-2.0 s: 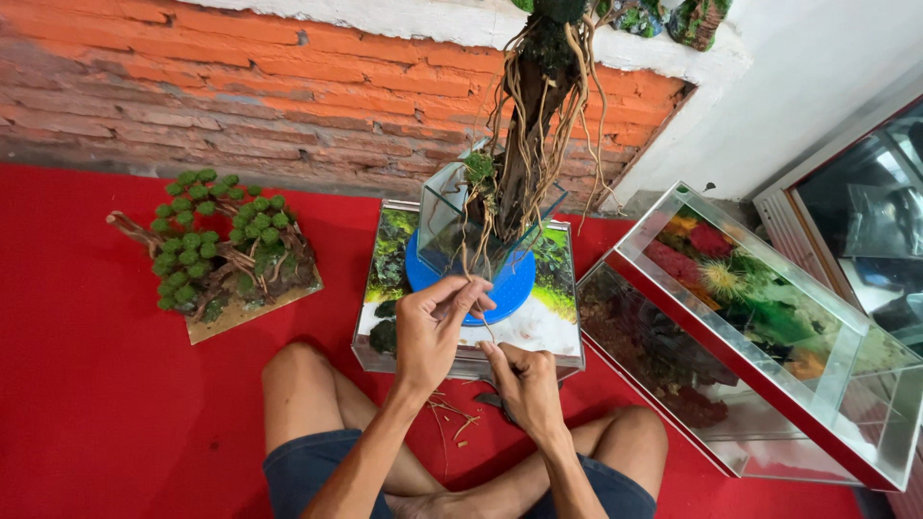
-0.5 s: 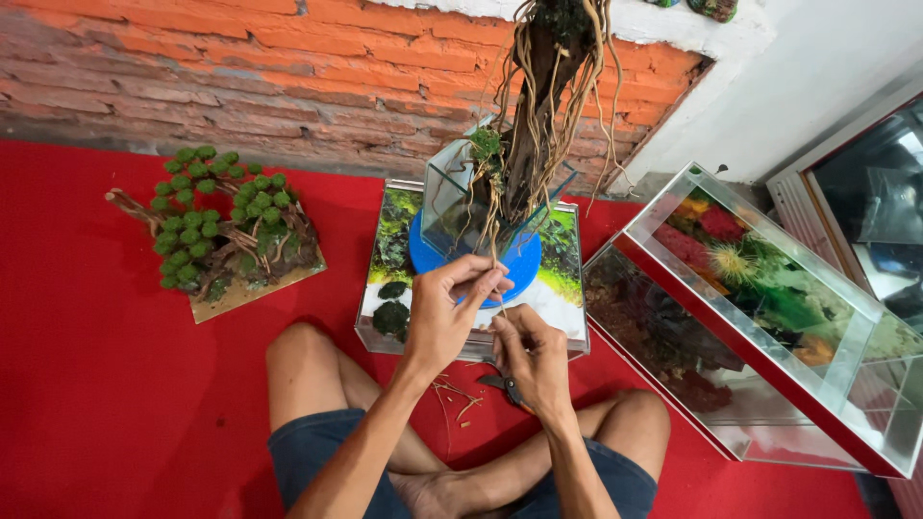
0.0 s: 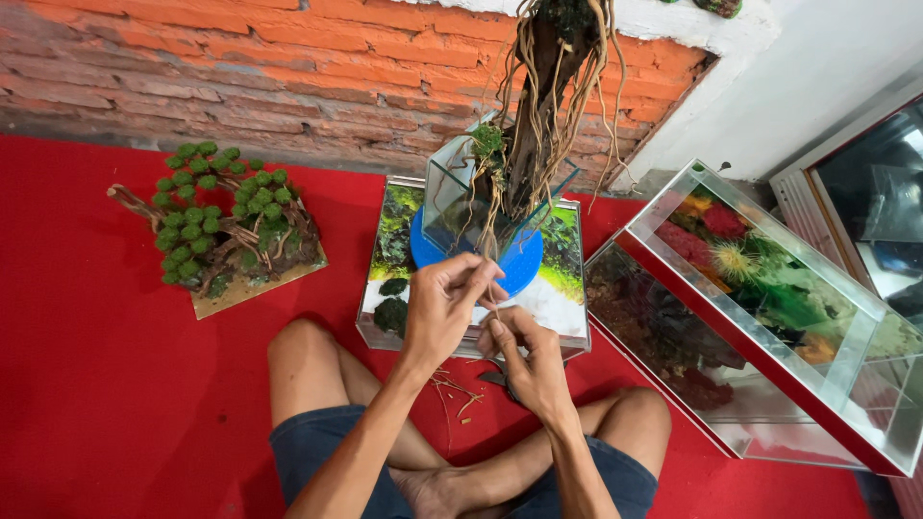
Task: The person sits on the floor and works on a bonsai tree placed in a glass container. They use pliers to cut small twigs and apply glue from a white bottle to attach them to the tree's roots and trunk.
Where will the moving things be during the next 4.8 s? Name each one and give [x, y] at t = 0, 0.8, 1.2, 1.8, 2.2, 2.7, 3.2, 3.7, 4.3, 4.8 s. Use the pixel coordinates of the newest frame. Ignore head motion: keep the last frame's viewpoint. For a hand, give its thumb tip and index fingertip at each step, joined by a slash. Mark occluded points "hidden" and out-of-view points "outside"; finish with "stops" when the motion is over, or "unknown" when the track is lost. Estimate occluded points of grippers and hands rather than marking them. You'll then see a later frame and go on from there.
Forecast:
left hand: [498, 267]/[506, 278] [507, 272]/[513, 283] [508, 274]/[516, 287] [513, 277]/[520, 288] [514, 279]/[520, 289] [512, 278]/[517, 291] [505, 280]/[510, 293] [504, 279]/[507, 292] [507, 284]/[516, 295] [505, 285]/[509, 301]
right hand: [488, 322]/[477, 331] [498, 312]/[490, 336] [499, 313]/[491, 337] [510, 304]/[497, 327] [508, 307]/[500, 336] [508, 306]/[495, 331] [498, 316]/[487, 336] [500, 316]/[489, 338] [500, 320]/[488, 339] [500, 324]/[495, 348]

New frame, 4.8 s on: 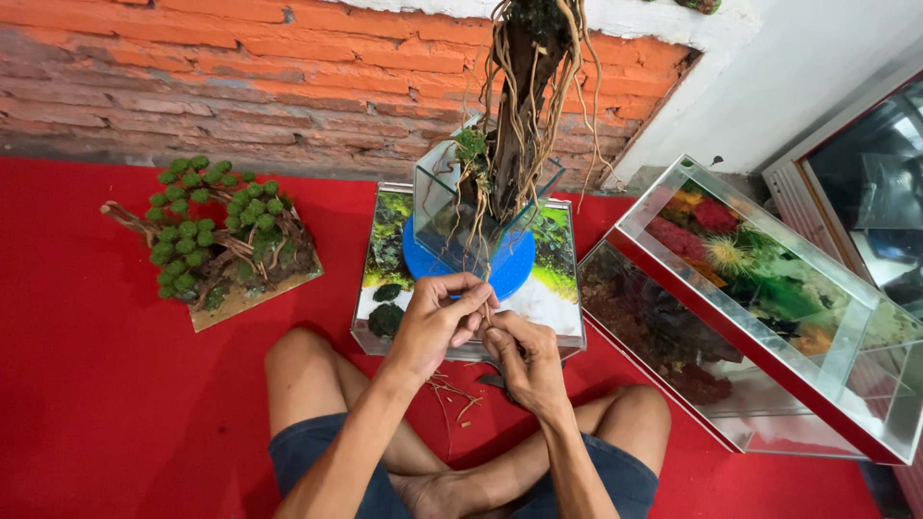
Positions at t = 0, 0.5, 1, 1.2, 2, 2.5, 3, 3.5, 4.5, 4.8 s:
white glue bottle: [537, 306] [537, 306] [537, 306] [537, 306] [537, 306] [515, 315] [488, 339] [488, 340] [485, 337] [508, 334]
thin tan twig: [486, 304] [481, 305] [481, 303] [465, 306] [448, 371] [459, 363] [464, 359] [464, 353] [464, 352] [463, 329]
left hand: [492, 286]/[497, 302] [485, 289]/[489, 299] [484, 282]/[490, 296] [462, 278]/[474, 286] [450, 345]/[454, 358] [457, 344]/[467, 352] [462, 338]/[471, 341] [465, 334]/[472, 339] [470, 336]/[477, 339] [467, 319]/[476, 315]
right hand: [489, 325]/[485, 349] [484, 327]/[475, 348] [482, 325]/[469, 344] [502, 314]/[483, 306] [495, 327]/[492, 323] [517, 313]/[533, 304] [491, 345]/[496, 342] [492, 346]/[494, 342] [495, 344]/[494, 342] [513, 341]/[506, 343]

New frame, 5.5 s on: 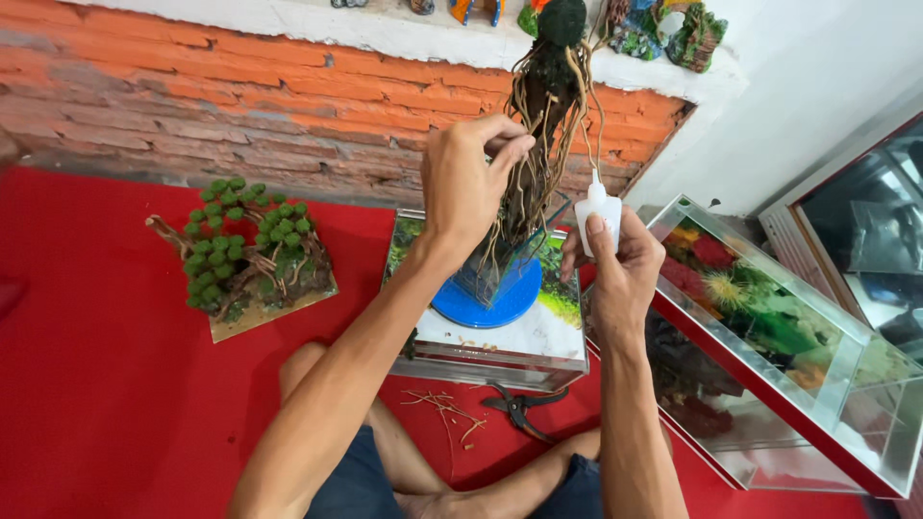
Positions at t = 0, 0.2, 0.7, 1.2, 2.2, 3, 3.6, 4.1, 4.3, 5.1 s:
white glue bottle: [597, 219] [596, 222] [591, 227] [584, 232] [594, 177] [577, 136] [570, 128] [582, 133] [602, 155] [597, 229]
thin tan twig: [522, 161] [526, 174] [540, 143] [544, 135] stops
left hand: [533, 134]/[536, 139] [528, 150]/[528, 154] [535, 157]/[529, 161] [541, 154]/[536, 155] [533, 155]/[534, 151] stops
right hand: [591, 215]/[578, 222] [591, 219]/[577, 222] [583, 225]/[574, 230] [577, 231]/[568, 229] [582, 168]/[596, 169] [563, 137]/[582, 136] [558, 130]/[576, 126] [564, 133]/[582, 137] [589, 152]/[602, 158] [582, 221]/[588, 218]

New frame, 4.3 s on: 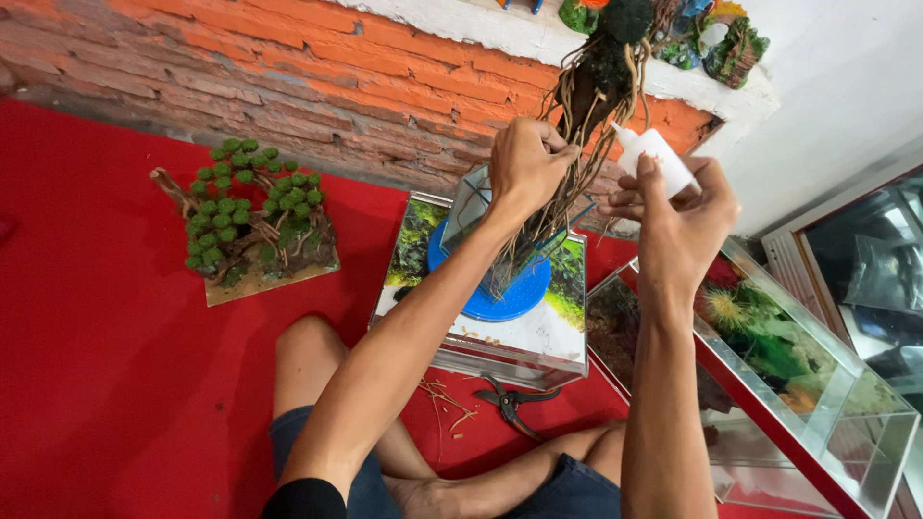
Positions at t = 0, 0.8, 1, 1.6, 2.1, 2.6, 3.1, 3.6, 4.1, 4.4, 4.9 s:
white glue bottle: [653, 161] [633, 236] [631, 241] [622, 238] [620, 240] [617, 243] [614, 242] [611, 248] [607, 258] [583, 278] [548, 330]
left hand: [576, 151]/[573, 151] [571, 152]/[572, 151] [573, 151]/[574, 151] [573, 151]/[572, 149] [573, 153]/[571, 149] [573, 153]/[570, 152] [573, 154]/[571, 153] [574, 152]/[569, 153] [569, 157]/[565, 157] [568, 153]/[554, 171] [499, 321]/[493, 326]
right hand: [642, 157]/[653, 165] [618, 227]/[622, 224] [615, 233]/[620, 229] [606, 231]/[611, 224] [605, 233]/[610, 228] [602, 237]/[607, 231] [599, 238]/[605, 235] [594, 244]/[600, 237] [593, 253]/[597, 245] [565, 284]/[577, 269] [529, 329]/[544, 322]

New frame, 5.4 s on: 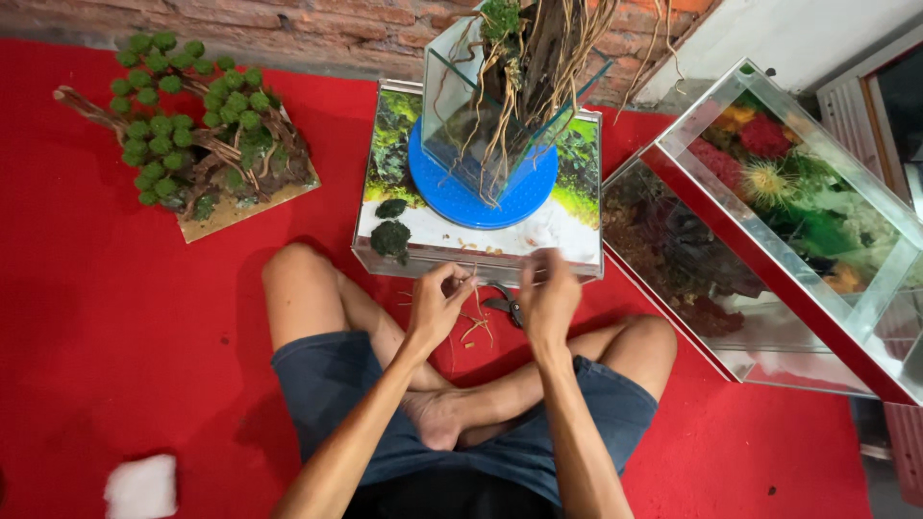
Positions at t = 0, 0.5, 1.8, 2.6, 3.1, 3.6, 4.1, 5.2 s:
white glue bottle: [541, 231] [541, 231] [541, 231] [552, 229] [622, 136] [629, 29] [627, 18] [630, 11]
left hand: [476, 284]/[470, 286] [477, 283]/[471, 283] [482, 284]/[475, 289] [521, 100]/[508, 130] outside outside outside outside
right hand: [529, 270]/[533, 257] [502, 260]/[501, 257] [495, 274]/[485, 269] [539, 227]/[557, 226] [598, 136]/[624, 152] [611, 21]/[628, 26] [607, 19]/[631, 28] [615, 13]/[635, 25]

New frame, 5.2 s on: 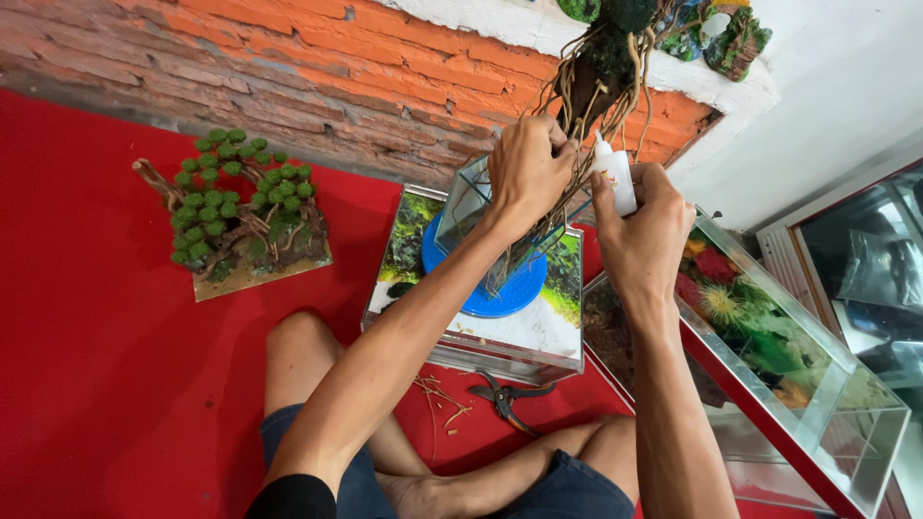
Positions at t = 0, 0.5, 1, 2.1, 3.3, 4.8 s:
white glue bottle: [613, 177] [611, 178] [612, 183] [615, 187] [544, 315] [537, 324]
left hand: [573, 144]/[565, 150] [570, 141]/[561, 148] [571, 141]/[561, 151] [577, 146]/[558, 152] [459, 351]/[456, 358] [452, 402]/[452, 399]
right hand: [603, 176]/[616, 185] [600, 176]/[612, 184] [604, 180]/[613, 187] [606, 182]/[618, 192] [533, 320]/[552, 314] [456, 412]/[453, 408]

